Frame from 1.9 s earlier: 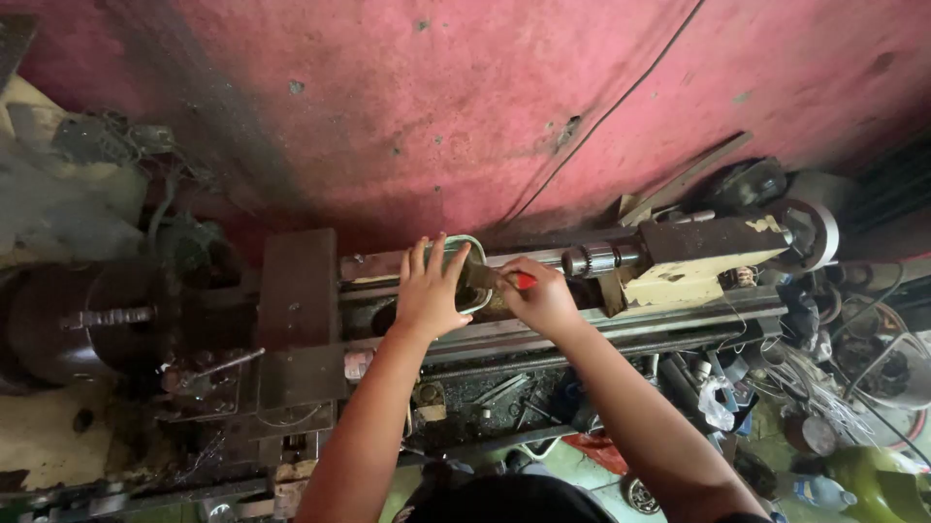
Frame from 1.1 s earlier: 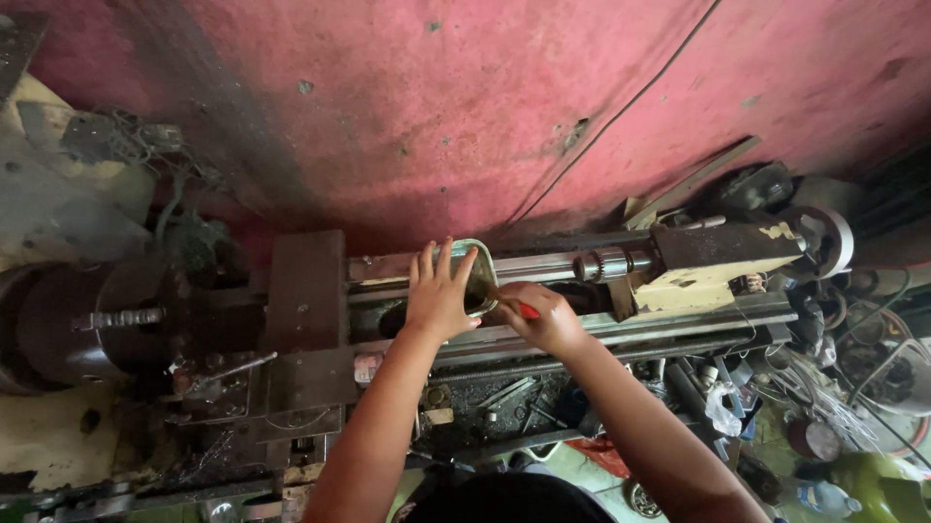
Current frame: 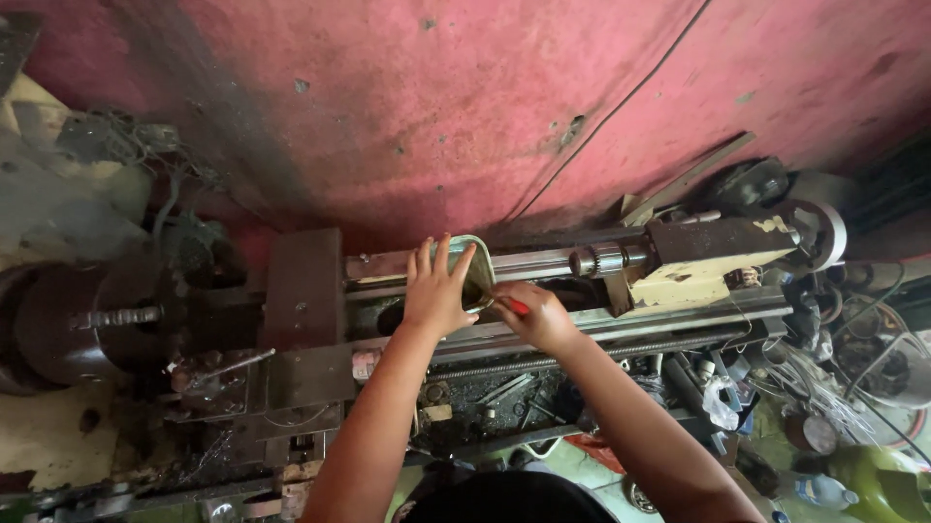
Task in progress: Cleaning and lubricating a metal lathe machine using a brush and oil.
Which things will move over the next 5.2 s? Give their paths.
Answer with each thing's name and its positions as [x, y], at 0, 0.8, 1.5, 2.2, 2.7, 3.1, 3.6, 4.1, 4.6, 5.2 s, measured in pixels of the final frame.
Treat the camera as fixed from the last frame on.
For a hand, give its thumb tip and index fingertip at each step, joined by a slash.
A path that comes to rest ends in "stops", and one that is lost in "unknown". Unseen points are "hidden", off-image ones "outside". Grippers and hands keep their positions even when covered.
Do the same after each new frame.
small pale green plastic oil container: [467, 273] [440, 268] [445, 273] [449, 275] [456, 279] [464, 286] stops
red-handled paintbrush: [499, 299] [526, 315] [501, 326] [510, 323] [510, 326] [551, 316] [547, 316] [570, 307] [557, 333] [551, 322]
left hand: [471, 321]/[471, 247] [466, 307]/[433, 244] [470, 313]/[440, 251] [472, 316]/[446, 254] [480, 321]/[454, 257] [481, 328]/[464, 265] stops
right hand: [489, 302]/[493, 296] [538, 319]/[534, 313] [505, 330]/[498, 324] [516, 323]/[510, 318] [520, 327]/[509, 322] [559, 316]/[553, 308] [551, 316]/[543, 310] [575, 313]/[567, 305] [559, 352]/[549, 345] [559, 322]/[552, 312]

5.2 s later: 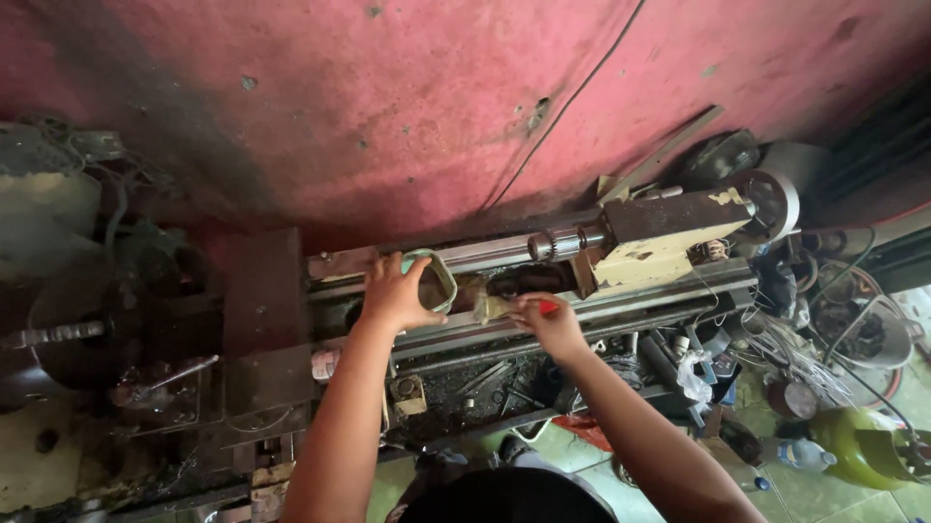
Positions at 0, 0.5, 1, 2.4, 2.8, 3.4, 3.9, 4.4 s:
small pale green plastic oil container: [426, 282] [426, 286] [428, 284] [426, 285] [426, 285] [424, 283] [417, 273] [388, 273]
red-handled paintbrush: [515, 308] [556, 294] [520, 319] [578, 300] [562, 294] [522, 303] [502, 319] [443, 329]
left hand: [447, 321]/[426, 262] [447, 324]/[427, 265] [446, 324]/[429, 262] [446, 323]/[425, 264] [447, 322]/[423, 265] [444, 320]/[424, 264] [438, 314]/[414, 255] [415, 312]/[384, 258]
right hand: [523, 307]/[516, 298] [559, 295]/[557, 285] [528, 343]/[512, 333] [568, 294]/[575, 295] [557, 291]/[557, 283] [521, 303]/[521, 295] [498, 324]/[498, 314] [446, 328]/[438, 323]

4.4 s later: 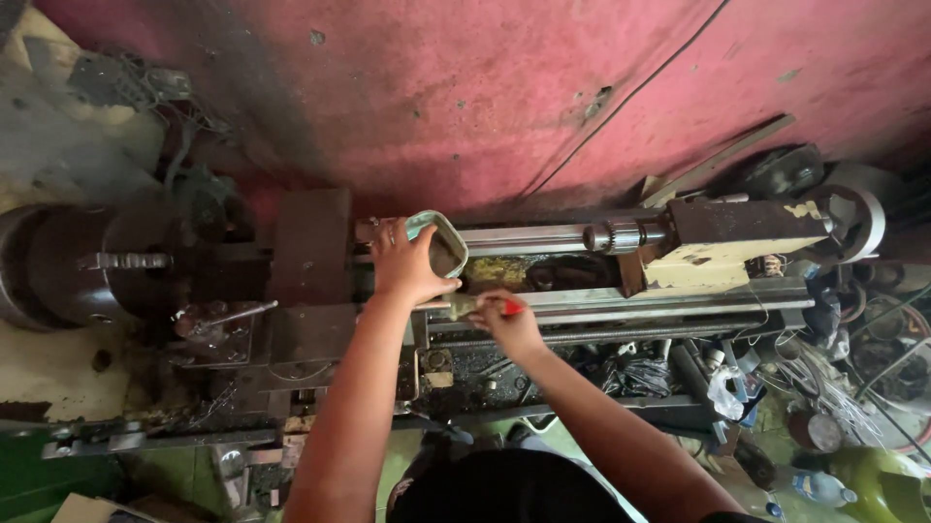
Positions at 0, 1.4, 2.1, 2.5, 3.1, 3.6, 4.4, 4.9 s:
small pale green plastic oil container: [435, 244] [481, 262] [520, 281] [509, 345] [473, 337] [471, 328] [524, 330] [557, 327]
red-handled paintbrush: [482, 307] [488, 361] [548, 361] [560, 359] [517, 360] [546, 358] [580, 348] [618, 346]
left hand: [457, 286]/[432, 228] [490, 310]/[482, 246] [525, 332]/[524, 262] [512, 390]/[512, 321] [476, 385]/[471, 313] [475, 376]/[470, 308] [521, 376]/[527, 308] [552, 372]/[560, 305]
right hand: [485, 306]/[477, 300] [484, 369]/[478, 358] [540, 369]/[535, 355] [550, 366]/[547, 353] [506, 356]/[502, 344] [544, 367]/[543, 354] [569, 353]/[569, 342] [608, 353]/[611, 344]

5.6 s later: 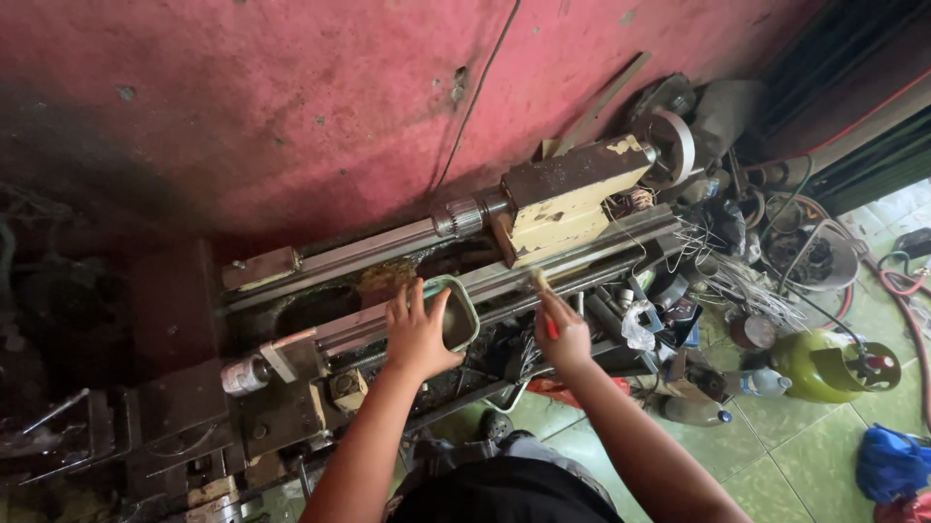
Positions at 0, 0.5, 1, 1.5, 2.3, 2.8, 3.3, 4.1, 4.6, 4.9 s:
small pale green plastic oil container: [448, 314] [408, 322] [405, 290] [324, 260] [313, 271] stops
red-handled paintbrush: [545, 302] [527, 310] [441, 355] [426, 339] [355, 371] [358, 326] [393, 316] [392, 322] [369, 319] [411, 297]
left hand: [457, 357]/[445, 291] [421, 368]/[402, 303] [423, 337]/[401, 266] [351, 304]/[318, 242] [342, 311]/[310, 257] [340, 308]/[312, 252] stops
right hand: [537, 309]/[538, 296] [521, 318]/[519, 306] [428, 358]/[424, 348] [421, 348]/[416, 338] [355, 379]/[342, 370] [344, 337]/[352, 326] [391, 318]/[386, 314] [395, 334]/[380, 326] [376, 334]/[366, 324] [408, 305]/[403, 298]

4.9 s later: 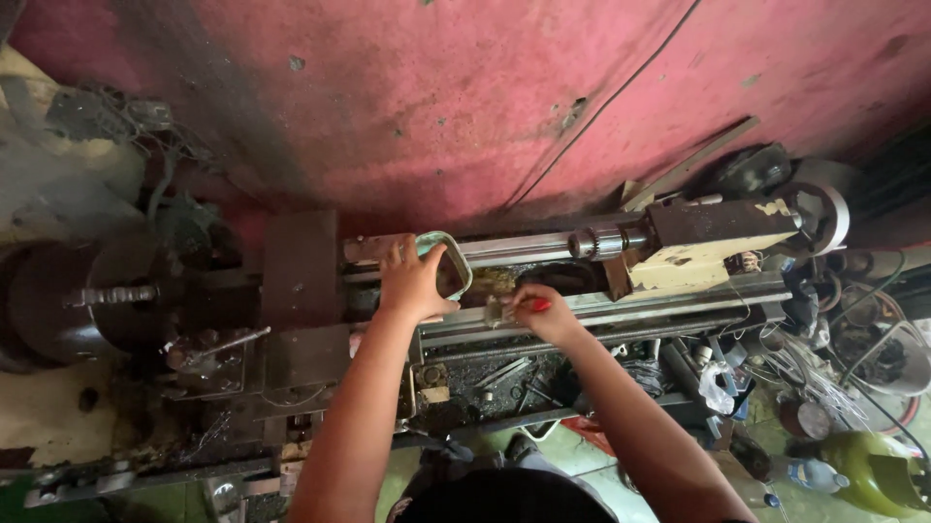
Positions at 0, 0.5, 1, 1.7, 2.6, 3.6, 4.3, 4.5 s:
small pale green plastic oil container: [439, 266] [440, 265] [443, 267] [444, 270] [476, 267] [491, 270] stops
red-handled paintbrush: [516, 308] [476, 319] [494, 313] [493, 313] [547, 308] [551, 310] [578, 296] [582, 292]
left hand: [455, 310]/[441, 247] [452, 310]/[442, 250] [453, 313]/[444, 250] [452, 312]/[446, 253] [483, 313]/[479, 253] [495, 313]/[495, 257] [495, 311]/[488, 252] [494, 309]/[486, 253]
right hand: [512, 315]/[509, 307] [465, 327]/[469, 317] [488, 322]/[494, 313] [495, 322]/[492, 310] [545, 307]/[548, 299] [545, 316]/[549, 306] [574, 303]/[580, 295] [580, 297]/[585, 291]

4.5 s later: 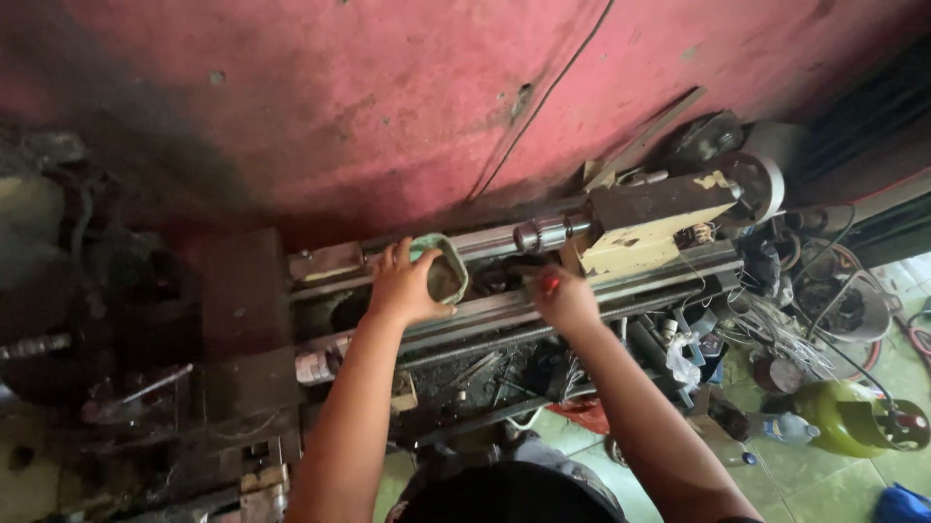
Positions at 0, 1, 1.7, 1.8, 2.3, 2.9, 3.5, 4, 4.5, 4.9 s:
small pale green plastic oil container: [436, 269] [434, 269] [410, 264] [407, 263] [387, 267] [390, 269] [393, 269] [392, 269] [370, 268] [343, 266]
red-handled paintbrush: [538, 283] [525, 298] [508, 298] [477, 313] [550, 292] [522, 279] [451, 313] [504, 307] [419, 324] [402, 322]
left hand: [449, 311]/[436, 254] [446, 312]/[432, 255] [426, 308]/[407, 252] [423, 307]/[404, 251] [409, 310]/[385, 257] [409, 310]/[388, 257] [411, 312]/[389, 258] [413, 310]/[390, 256] [395, 309]/[367, 254] [376, 302]/[338, 252]
right hand: [536, 288]/[541, 281] [514, 299]/[520, 294] [500, 304]/[506, 300] [468, 323]/[473, 313] [540, 284]/[554, 289] [507, 274]/[528, 283] [443, 316]/[450, 317] [497, 316]/[499, 309] [403, 333]/[407, 324] [399, 331]/[393, 323]

